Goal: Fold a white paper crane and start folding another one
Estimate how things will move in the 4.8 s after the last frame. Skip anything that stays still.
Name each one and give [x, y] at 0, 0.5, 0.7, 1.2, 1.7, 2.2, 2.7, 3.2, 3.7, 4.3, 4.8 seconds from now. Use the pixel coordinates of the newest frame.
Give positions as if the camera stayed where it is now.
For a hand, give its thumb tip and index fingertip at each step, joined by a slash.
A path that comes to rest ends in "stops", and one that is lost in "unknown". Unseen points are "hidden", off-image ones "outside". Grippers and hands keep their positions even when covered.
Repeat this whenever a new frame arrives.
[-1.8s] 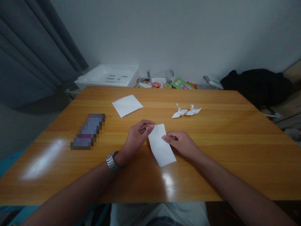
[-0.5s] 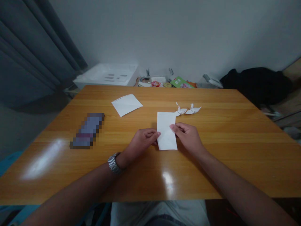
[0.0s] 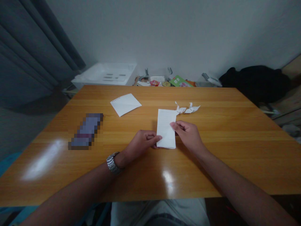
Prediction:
folded white paper: [166, 129] [168, 127] [167, 127] [168, 126] [164, 131] [162, 132] [158, 134] [162, 133] [165, 131] [159, 123] [159, 123]
left hand: [162, 138]/[159, 145] [164, 140]/[162, 146] [164, 140]/[161, 146] [162, 138]/[162, 144] [158, 131]/[157, 137] [157, 129]/[155, 135] [150, 122]/[150, 126] [151, 124]/[149, 128] [158, 145]/[162, 134] [156, 140]/[159, 129] [148, 133]/[148, 127]
right hand: [172, 124]/[173, 131] [173, 122]/[174, 130] [173, 122]/[173, 129] [174, 122]/[173, 128] [169, 126]/[171, 133] [168, 127]/[167, 134] [163, 135]/[167, 142] [166, 130]/[166, 135] [171, 126]/[168, 124] [161, 141]/[159, 128] [162, 143]/[159, 129]

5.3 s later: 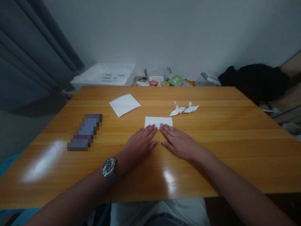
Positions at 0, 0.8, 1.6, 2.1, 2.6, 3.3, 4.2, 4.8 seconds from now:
folded white paper: [159, 123] [159, 124] [159, 125] [158, 127] [158, 128] [158, 129] [161, 123] [161, 127]
left hand: [157, 142]/[158, 129] [156, 139]/[157, 130] [155, 139]/[157, 131] [153, 135]/[155, 131] [154, 136]/[156, 132] [155, 136]/[155, 134] [151, 127]/[152, 127] [153, 128]/[151, 126]
right hand: [163, 143]/[160, 128] [174, 135]/[171, 138] [175, 133]/[172, 138] [173, 135]/[169, 135] [172, 135]/[167, 132] [171, 136]/[167, 135] [169, 129]/[170, 124] [168, 129]/[169, 128]

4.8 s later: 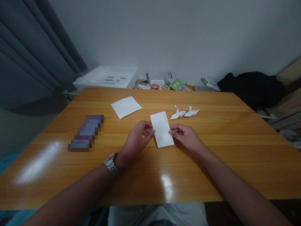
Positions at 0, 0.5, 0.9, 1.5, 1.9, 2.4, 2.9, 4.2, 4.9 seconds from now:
folded white paper: [162, 129] [163, 134] [163, 135] [162, 135] [161, 134] [160, 133] [162, 133] [163, 137] [163, 139]
left hand: [154, 131]/[152, 128] [160, 146]/[159, 131] [159, 147]/[160, 131] [159, 152]/[162, 137] [158, 145]/[161, 138] [159, 148]/[160, 136] [156, 138]/[158, 138] [159, 140]/[161, 128] [157, 135]/[160, 130]
right hand: [169, 132]/[169, 131] [169, 134]/[168, 131] [170, 135]/[167, 130] [169, 141]/[163, 135] [167, 150]/[163, 137] [168, 142]/[165, 143] [169, 136]/[167, 137] [167, 136]/[164, 128] [167, 136]/[166, 132]

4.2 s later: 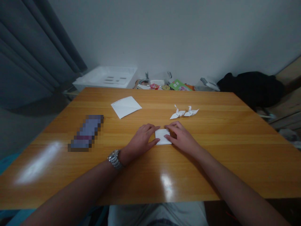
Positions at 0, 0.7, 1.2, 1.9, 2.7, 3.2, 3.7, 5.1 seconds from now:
folded white paper: [162, 137] [162, 138] [162, 139] [163, 139] [163, 143] [163, 144] [161, 148] [163, 141]
left hand: [158, 139]/[160, 128] [156, 134]/[160, 130] [157, 133]/[158, 132] [157, 133]/[155, 130] [159, 136]/[157, 136] [160, 135]/[158, 135] [160, 138]/[158, 139] [161, 137]/[160, 135]
right hand: [166, 135]/[164, 128] [166, 136]/[166, 131] [167, 134]/[164, 134] [167, 134]/[164, 133] [165, 137]/[161, 137] [165, 137]/[163, 140] [163, 141]/[161, 143] [166, 133]/[164, 134]

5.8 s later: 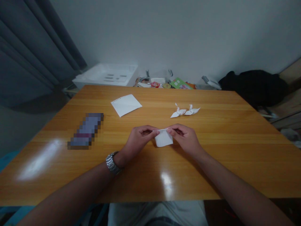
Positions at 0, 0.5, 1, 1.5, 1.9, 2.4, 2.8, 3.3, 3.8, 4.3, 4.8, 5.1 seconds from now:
folded white paper: [163, 138] [161, 138] [159, 144] [161, 141] [160, 146] [162, 141] [162, 141] [164, 138] [164, 145] [163, 146] [163, 144] [165, 140]
left hand: [159, 132]/[159, 132] [157, 129]/[156, 132] [159, 135]/[158, 137] [159, 132]/[159, 134] [160, 135]/[160, 137] [159, 135]/[159, 137] [159, 135]/[159, 136] [158, 134]/[159, 137] [160, 139]/[160, 141] [161, 137]/[160, 139] [160, 135]/[159, 137] [159, 134]/[157, 138]
right hand: [168, 130]/[166, 131] [166, 131]/[164, 133] [164, 137]/[161, 137] [165, 133]/[164, 135] [164, 137]/[162, 139] [166, 134]/[165, 135] [166, 133]/[165, 134] [169, 131]/[168, 132] [165, 135]/[163, 136] [163, 134]/[162, 136] [165, 133]/[164, 135] [167, 130]/[167, 132]

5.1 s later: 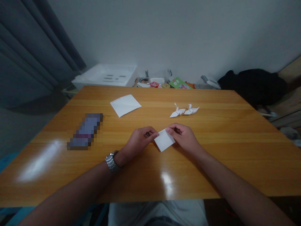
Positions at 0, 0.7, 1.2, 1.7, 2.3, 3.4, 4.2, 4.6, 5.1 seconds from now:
folded white paper: [164, 140] [162, 136] [160, 136] [160, 136] [160, 135] [156, 135] [156, 137] stops
left hand: [158, 134]/[157, 138] [155, 134]/[159, 128] [156, 140]/[156, 128] [158, 143]/[158, 133] [156, 144]/[158, 134] [156, 141]/[158, 133] [156, 142]/[161, 133] [157, 142]/[162, 132] [159, 142]/[161, 131]
right hand: [167, 129]/[166, 132] [168, 131]/[164, 131] [164, 134]/[159, 127] [162, 138]/[158, 128] [170, 140]/[164, 130] [165, 140]/[159, 133] [165, 139]/[161, 137] stops

